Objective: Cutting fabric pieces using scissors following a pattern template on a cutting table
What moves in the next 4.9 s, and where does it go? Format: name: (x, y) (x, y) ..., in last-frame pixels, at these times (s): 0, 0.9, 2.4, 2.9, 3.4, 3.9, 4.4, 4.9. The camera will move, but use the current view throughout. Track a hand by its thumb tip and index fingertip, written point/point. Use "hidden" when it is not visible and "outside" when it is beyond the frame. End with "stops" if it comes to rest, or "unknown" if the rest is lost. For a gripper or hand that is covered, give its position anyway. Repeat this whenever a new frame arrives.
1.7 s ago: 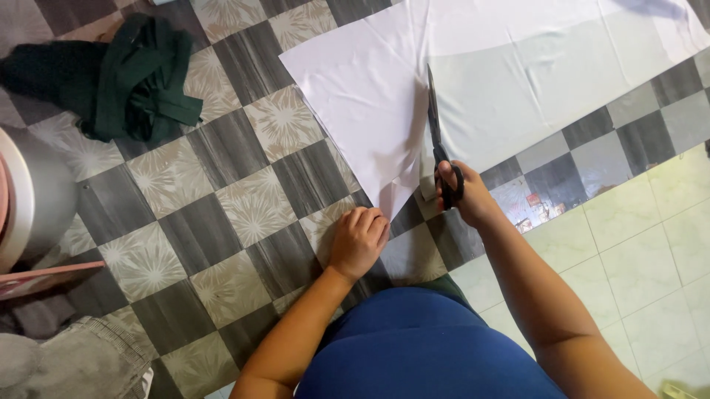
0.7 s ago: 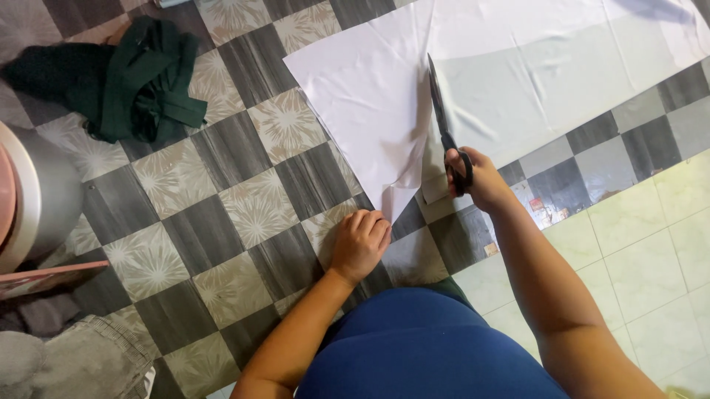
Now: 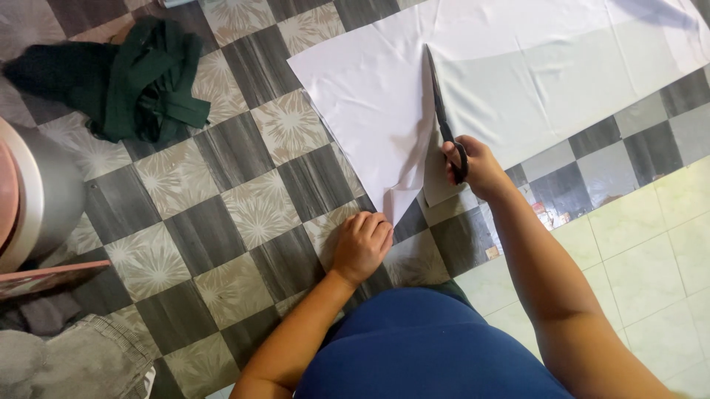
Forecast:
black-handled tailor scissors: (445, 124) (450, 72) (605, 78) (647, 93) (640, 33) (676, 13) (648, 33) (675, 157)
white and pale grey fabric panel: (559, 71) (559, 71) (559, 71) (559, 71) (562, 58) (510, 91) (507, 97) (518, 100)
tapered white fabric offcut: (365, 105) (380, 104) (317, 161) (267, 166) stops
left hand: (391, 229)/(388, 230) (399, 227)/(394, 226) (334, 167)/(310, 144) (483, 141)/(468, 111) (494, 140)/(475, 112) (428, 184)/(405, 157) (420, 201)/(385, 186) (416, 250)/(392, 230)
right hand: (440, 140)/(445, 155) (446, 82)/(448, 102) (587, 134)/(597, 127) (638, 141)/(655, 132) (655, 81)/(669, 58) (687, 64)/(698, 38) (672, 65)/(674, 48) (693, 190)/(687, 176)

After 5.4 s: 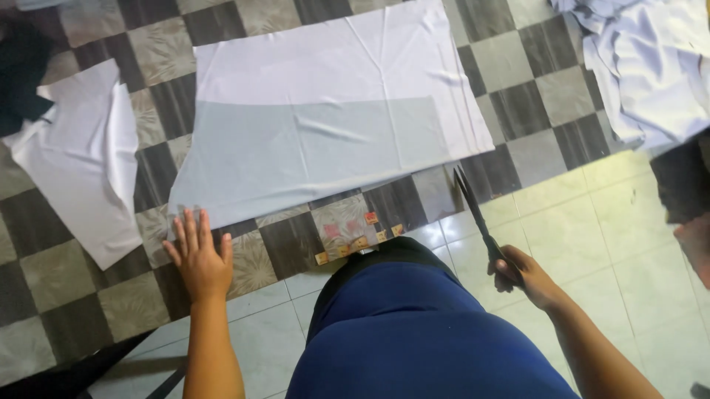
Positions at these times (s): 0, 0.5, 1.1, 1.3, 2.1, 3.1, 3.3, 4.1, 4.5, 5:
black-handled tailor scissors: (484, 229) (472, 212) (468, 204) (469, 205) (467, 199) (459, 180) (460, 183) (452, 159) (450, 157) (444, 140)
right hand: (496, 259)/(491, 264) (478, 233)/(473, 241) (473, 225)/(468, 233) (473, 226)/(469, 233) (474, 219)/(471, 229) (461, 203)/(464, 213) (463, 207)/(465, 215) (456, 180)/(457, 191) (455, 176)/(456, 188) (444, 159)/(449, 168)

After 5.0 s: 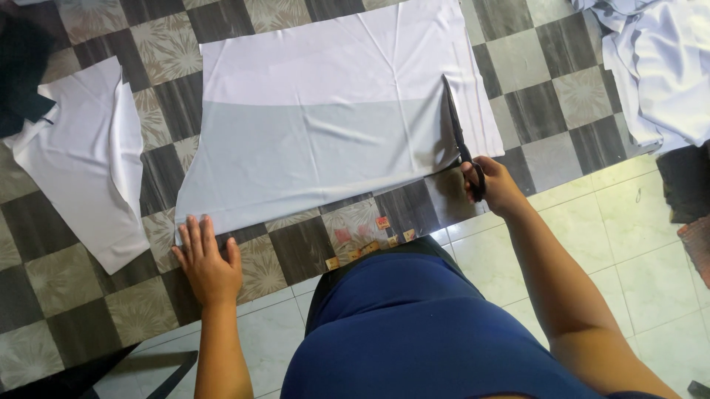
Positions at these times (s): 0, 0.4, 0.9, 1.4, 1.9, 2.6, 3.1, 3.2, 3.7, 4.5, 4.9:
black-handled tailor scissors: (460, 142) (460, 116) (469, 118) (465, 97) (466, 92) (458, 64) (472, 28) (485, 4) (511, 27) stops
narrow white fabric strip: (475, 84) (475, 84) (475, 84) (475, 84) (475, 84) (475, 84) (475, 84) (475, 84) (477, 69) (553, 108) outside
left hand: (231, 239)/(207, 218) (279, 228)/(265, 205) (463, 187)/(466, 151) (466, 182)/(468, 160) (468, 182)/(471, 163) (472, 180)/(475, 158) (472, 180)/(478, 154) (471, 179)/(486, 151) (493, 148)/(490, 149) (615, 157)/(624, 132) (440, 169)/(431, 147)
right hand: (460, 161)/(464, 171) (463, 130)/(461, 145) (471, 132)/(468, 146) (472, 114)/(466, 135) (473, 106)/(469, 124) (464, 75)/(461, 96) (465, 41)/(475, 47) (486, 47)/(500, 39) (521, 79)/(535, 65) (569, 98)/(542, 91) outside

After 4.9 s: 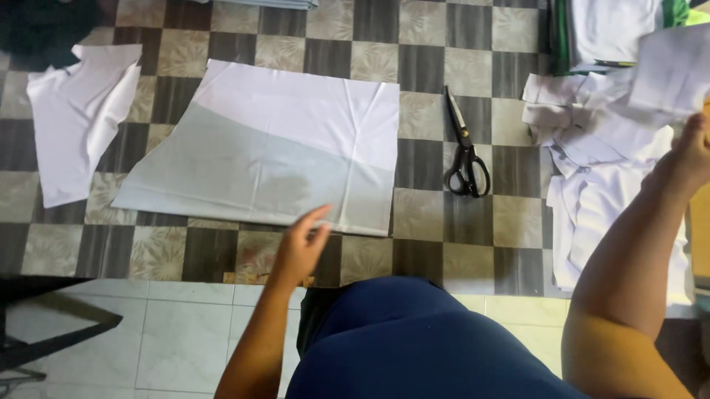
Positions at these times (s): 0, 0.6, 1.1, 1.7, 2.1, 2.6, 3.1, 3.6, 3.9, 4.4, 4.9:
white and pale grey fabric panel: (280, 152) (274, 153) (270, 165) (312, 146) (306, 145) (301, 143) (305, 151) (304, 145) (310, 147) (316, 146) (316, 148)
left hand: (326, 227)/(329, 206) (216, 210)/(189, 199) (206, 196)/(170, 184) (244, 125)/(224, 100) (226, 115)/(199, 93) (298, 214)/(280, 181) (311, 248)/(292, 218) (330, 240)/(324, 214) (329, 245)/(323, 219) (333, 259)/(327, 258) (331, 261)/(326, 261)
right hand: (702, 114)/(692, 142) (372, 252)/(372, 240) (351, 161)/(342, 136) (377, 176)/(385, 147) (368, 183)/(373, 152) (384, 182)/(392, 151) (464, 174)/(473, 153) (434, 177)/(438, 170) (438, 171)/(443, 170) (435, 159)/(443, 156) (435, 161)/(440, 157)

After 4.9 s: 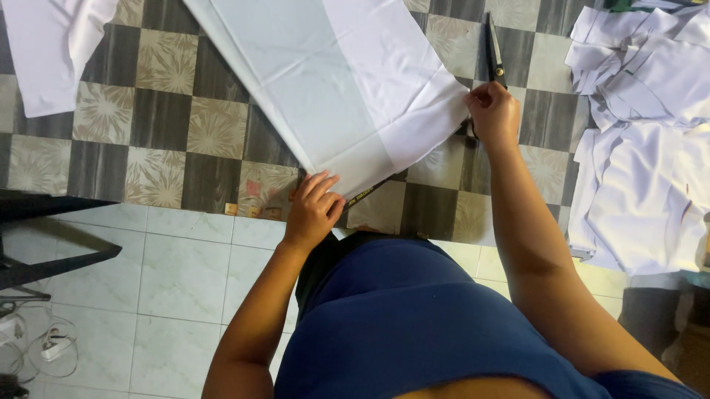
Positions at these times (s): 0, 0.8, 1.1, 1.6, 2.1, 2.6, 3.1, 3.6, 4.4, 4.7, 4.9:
white and pale grey fabric panel: (335, 72) (334, 71) (335, 71) (320, 55) (331, 55) (331, 48) (323, 48) (326, 46) (323, 49) (326, 45) (329, 47)
left hand: (343, 199)/(339, 199) (341, 202)/(335, 203) (348, 206)/(339, 202) (210, 77)/(206, 68) outside outside outside outside (228, 11)/outside (229, 15)/outside (229, 9)/outside
right hand: (466, 100)/(473, 95) (465, 108)/(472, 103) (468, 112)/(475, 100) (380, 208)/(383, 208) (327, 200)/(334, 185) (333, 195)/(329, 190) (331, 195)/(330, 189) (326, 190)/(331, 185) (465, 100)/(473, 93) (471, 100)/(474, 100) (460, 91)/(474, 77)

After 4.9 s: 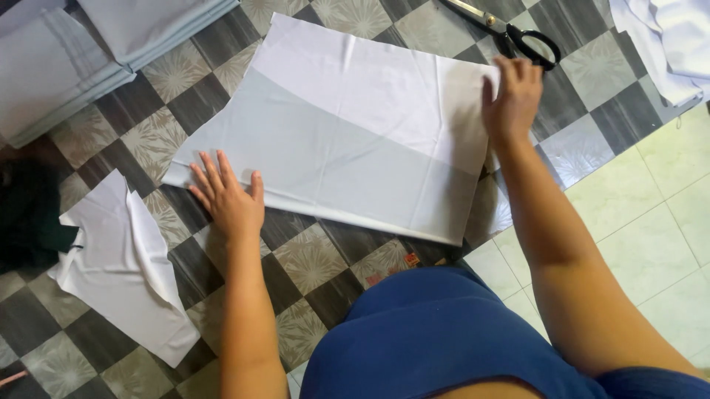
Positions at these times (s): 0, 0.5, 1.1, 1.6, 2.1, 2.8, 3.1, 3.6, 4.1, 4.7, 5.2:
black-handled tailor scissors: (497, 25) (497, 25) (497, 25) (536, 41) (630, 204) (580, 202) (568, 195) (571, 189) (569, 190) (560, 198) (544, 198)
white and pale grey fabric panel: (347, 133) (345, 128) (351, 141) (356, 150) (383, 146) (415, 168) stops
left hand: (256, 175)/(218, 152) (301, 117)/(285, 84) (407, 186)/(394, 149) (465, 199)/(449, 164) (479, 218)/(471, 214) (476, 219)/(475, 222) stops
right hand: (488, 76)/(496, 58) (389, 201)/(407, 151) (531, 76)/(537, 50) (559, 76)/(546, 67) (663, 210)/(645, 214) (608, 201)/(595, 206) (587, 194)/(587, 197) (586, 192)/(590, 187) (586, 196)/(588, 193) (576, 203)/(576, 203) (560, 206)/(561, 206)

